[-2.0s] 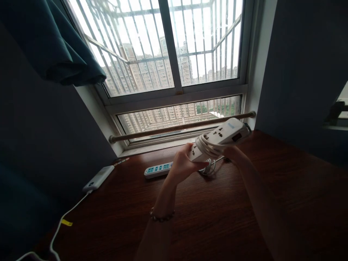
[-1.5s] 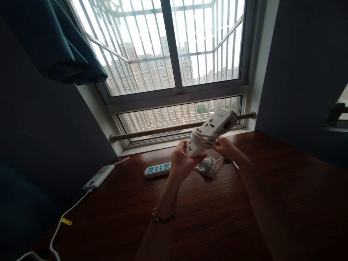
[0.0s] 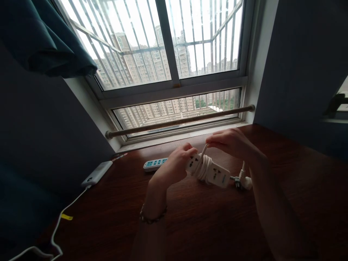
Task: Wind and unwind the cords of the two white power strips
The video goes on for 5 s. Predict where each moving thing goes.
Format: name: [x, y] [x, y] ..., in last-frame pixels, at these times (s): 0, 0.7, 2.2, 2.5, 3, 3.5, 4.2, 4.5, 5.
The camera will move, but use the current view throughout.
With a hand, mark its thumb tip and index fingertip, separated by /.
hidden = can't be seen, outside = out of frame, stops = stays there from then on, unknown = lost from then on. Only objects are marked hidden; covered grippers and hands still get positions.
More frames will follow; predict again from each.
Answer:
long white power strip with cord wound around it: [208, 171] [209, 126] [206, 152] [205, 141] [195, 126] [196, 123] [193, 122] [197, 123] [198, 125]
left hand: [184, 166]/[200, 159] [192, 155]/[185, 133] [207, 162]/[202, 151] [205, 153]/[197, 144] [191, 148]/[185, 132] [193, 141]/[184, 130] [185, 143]/[181, 130] [189, 143]/[184, 131] [191, 144]/[183, 132]

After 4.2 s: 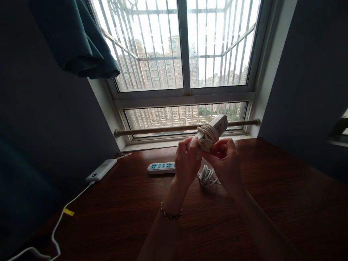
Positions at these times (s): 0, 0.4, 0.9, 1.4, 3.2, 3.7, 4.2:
long white power strip with cord wound around it: [210, 133] [213, 134] [214, 136] [204, 137] [313, 172] [311, 171] [316, 175]
left hand: [199, 151]/[198, 138] [202, 151]/[200, 139] [203, 152]/[197, 140] [208, 153]/[189, 149] unknown
right hand: [203, 152]/[215, 148] [206, 148]/[217, 154] [205, 147]/[218, 146] [202, 152]/[204, 146] [326, 179]/[331, 182] [329, 184]/[332, 182] [301, 166]/[307, 159]

